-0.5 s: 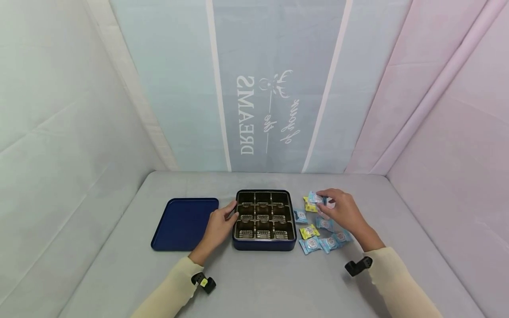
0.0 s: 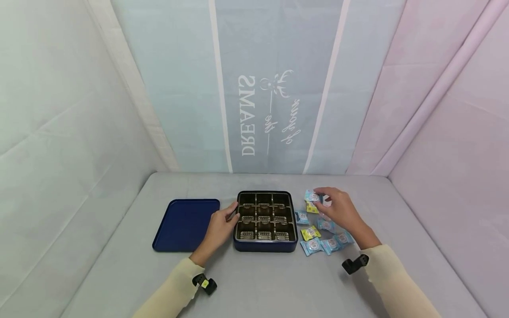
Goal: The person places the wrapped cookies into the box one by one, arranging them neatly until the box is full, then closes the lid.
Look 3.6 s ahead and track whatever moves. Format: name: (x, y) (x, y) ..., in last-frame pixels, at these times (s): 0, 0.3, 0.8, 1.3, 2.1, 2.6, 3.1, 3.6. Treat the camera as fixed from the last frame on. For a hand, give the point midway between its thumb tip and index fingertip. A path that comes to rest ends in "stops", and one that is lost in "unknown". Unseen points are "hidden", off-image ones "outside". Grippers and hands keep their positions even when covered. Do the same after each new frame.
blue wrapped cookie: (312, 196) (308, 195) (304, 194) (299, 192) (291, 197) (286, 202) (284, 208) (281, 200)
right hand: (319, 199) (315, 199) (310, 197) (305, 195) (296, 199) (291, 204) (290, 211) (288, 202)

